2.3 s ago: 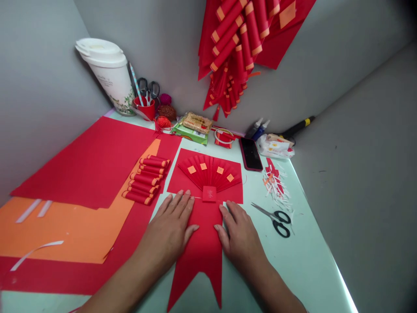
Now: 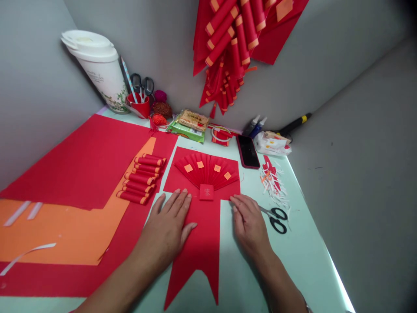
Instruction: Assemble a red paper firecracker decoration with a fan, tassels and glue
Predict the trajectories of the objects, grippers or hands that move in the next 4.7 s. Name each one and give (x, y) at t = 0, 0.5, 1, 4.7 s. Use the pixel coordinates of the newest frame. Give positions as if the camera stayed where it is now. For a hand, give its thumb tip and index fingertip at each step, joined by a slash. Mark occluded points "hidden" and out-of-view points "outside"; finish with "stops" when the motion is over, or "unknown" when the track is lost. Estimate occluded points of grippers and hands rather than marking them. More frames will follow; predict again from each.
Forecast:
left hand: (192, 219)/(192, 197) (186, 223)/(185, 202) (175, 250)/(180, 242) unknown
right hand: (237, 209)/(228, 198) (237, 210)/(228, 201) (233, 215)/(223, 208) (246, 208)/(239, 202)

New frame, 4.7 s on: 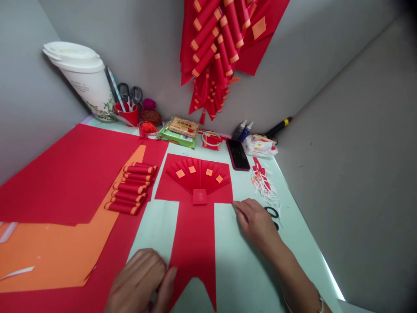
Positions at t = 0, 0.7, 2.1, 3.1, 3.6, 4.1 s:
right hand: (239, 210)/(232, 205) (237, 210)/(231, 208) (240, 207)/(243, 216) (232, 211)/(232, 215) (236, 212)/(235, 216) (216, 236)/(210, 226)

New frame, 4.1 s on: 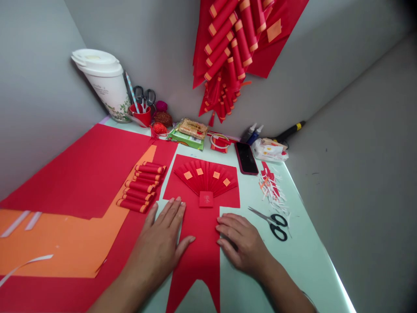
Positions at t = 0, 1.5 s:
left hand: (191, 232)/(186, 206) (189, 250)/(176, 273)
right hand: (222, 239)/(216, 230) (249, 211)/(256, 227)

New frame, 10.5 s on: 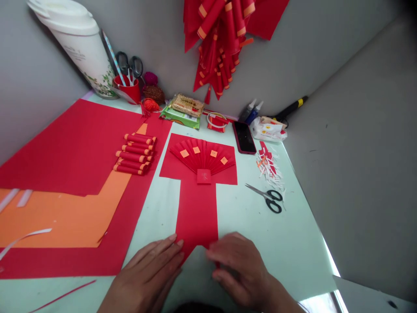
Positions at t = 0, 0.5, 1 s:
right hand: (211, 277)/(203, 255) (204, 256)/(202, 233) (204, 256)/(202, 233)

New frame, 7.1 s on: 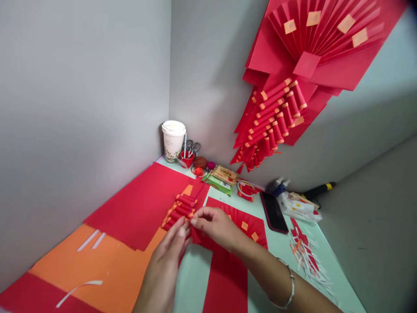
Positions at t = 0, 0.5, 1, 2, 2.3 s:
red tassel with cord: (194, 231) (190, 244) (185, 247) (211, 278) (220, 295)
left hand: (181, 228)/(182, 221) (191, 226)/(195, 224) (195, 225)/(194, 228) (222, 255)/(220, 258) (230, 265)/(232, 279)
right hand: (190, 223)/(192, 226) (202, 185)/(201, 187) (208, 163)/(207, 157) (260, 213)/(256, 207) (253, 294)/(246, 289)

